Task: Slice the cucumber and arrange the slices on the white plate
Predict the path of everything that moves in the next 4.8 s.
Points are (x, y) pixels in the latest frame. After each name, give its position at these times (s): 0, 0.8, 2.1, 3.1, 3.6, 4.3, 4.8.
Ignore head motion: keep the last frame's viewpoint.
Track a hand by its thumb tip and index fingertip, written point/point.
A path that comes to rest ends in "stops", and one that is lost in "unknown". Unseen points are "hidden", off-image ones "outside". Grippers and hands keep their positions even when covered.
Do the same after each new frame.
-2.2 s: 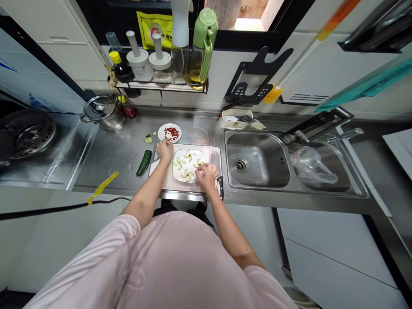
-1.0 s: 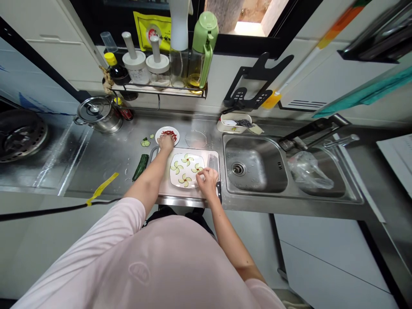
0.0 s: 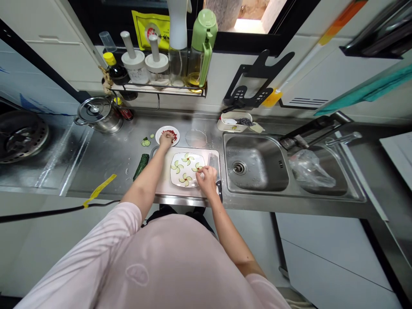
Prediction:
pinch of red chili pieces: (171, 136) (170, 141) (174, 162) hidden hidden hidden hidden
left hand: (173, 136)/(173, 136) (175, 142)/(172, 139) (180, 165)/(179, 159) (169, 165)/(168, 160) (173, 165)/(170, 159) stops
right hand: (199, 173)/(198, 173) (193, 168)/(192, 169) (182, 164)/(181, 164) stops

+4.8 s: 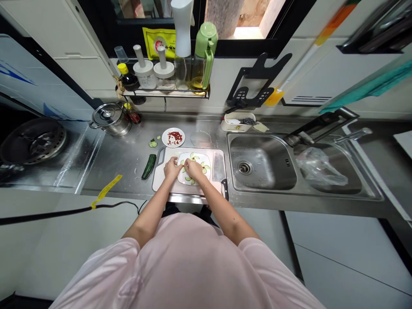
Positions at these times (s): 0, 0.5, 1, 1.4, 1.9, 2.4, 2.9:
left hand: (182, 165)/(177, 159) (182, 165)/(178, 159) (180, 164)/(177, 159) (176, 167)/(173, 162) (177, 176)/(175, 171) (181, 179)/(179, 173) (181, 179)/(178, 172)
right hand: (186, 165)/(186, 165) (186, 165)/(186, 165) (188, 163)/(188, 163) (209, 167)/(209, 166) (206, 185)/(209, 179) (204, 182)/(207, 178) (207, 180)/(208, 176)

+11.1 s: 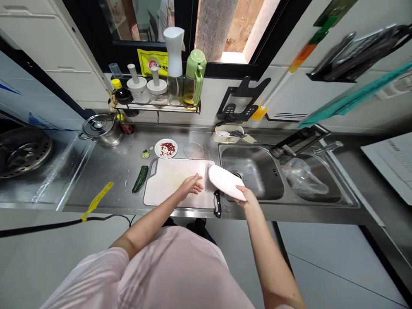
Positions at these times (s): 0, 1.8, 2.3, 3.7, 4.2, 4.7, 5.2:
empty white square plate: (227, 183) (193, 150) stops
left hand: (198, 175)/(202, 179) (183, 159)/(180, 153) (182, 160)/(179, 153) (178, 160)/(176, 158) (165, 165)/(163, 161) (148, 171)/(143, 166) (147, 174)/(140, 169)
right hand: (235, 187)/(233, 184) (204, 158)/(205, 153) (204, 157)/(206, 153) (210, 161)/(213, 158) (214, 185)/(218, 180) (212, 190)/(216, 184) (212, 193)/(218, 184)

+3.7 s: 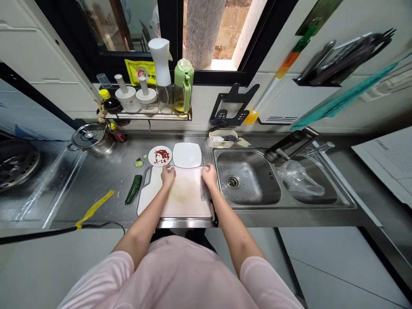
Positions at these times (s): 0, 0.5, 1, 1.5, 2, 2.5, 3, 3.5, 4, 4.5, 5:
dark green cucumber: (134, 189) (134, 189) (133, 188) (134, 186) (135, 186) (152, 187) (163, 194) stops
black-handled cleaver: (206, 192) (208, 191) (208, 191) (208, 191) (208, 192) (207, 192) (206, 194) (190, 193) (179, 192) stops
left hand: (173, 168)/(170, 166) (159, 174)/(157, 170) (141, 180)/(136, 176) (140, 184)/(133, 179) (139, 185)/(132, 180) (157, 190)/(155, 181) (167, 198)/(167, 188) (169, 195)/(169, 190) (170, 194)/(173, 190) stops
right hand: (205, 167)/(208, 164) (210, 192)/(213, 187) (207, 197)/(212, 191) (208, 200)/(214, 191) (210, 200)/(214, 192) (210, 200)/(212, 196) (210, 203)/(211, 196) (195, 200)/(196, 202) (187, 203)/(188, 203) (185, 203)/(186, 204) (184, 204)/(186, 204)

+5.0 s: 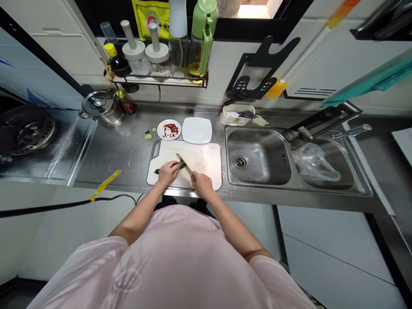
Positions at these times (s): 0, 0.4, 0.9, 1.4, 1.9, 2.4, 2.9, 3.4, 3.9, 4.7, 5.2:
right hand: (192, 176)/(193, 177) (195, 181)/(195, 181) (196, 181)/(195, 181) (192, 176)/(192, 177) (189, 173)/(189, 172) (188, 170)/(187, 170) (190, 175)/(190, 174) (188, 170)/(187, 170) (191, 177)/(191, 177) (191, 177)/(191, 177) (189, 173)/(188, 173)

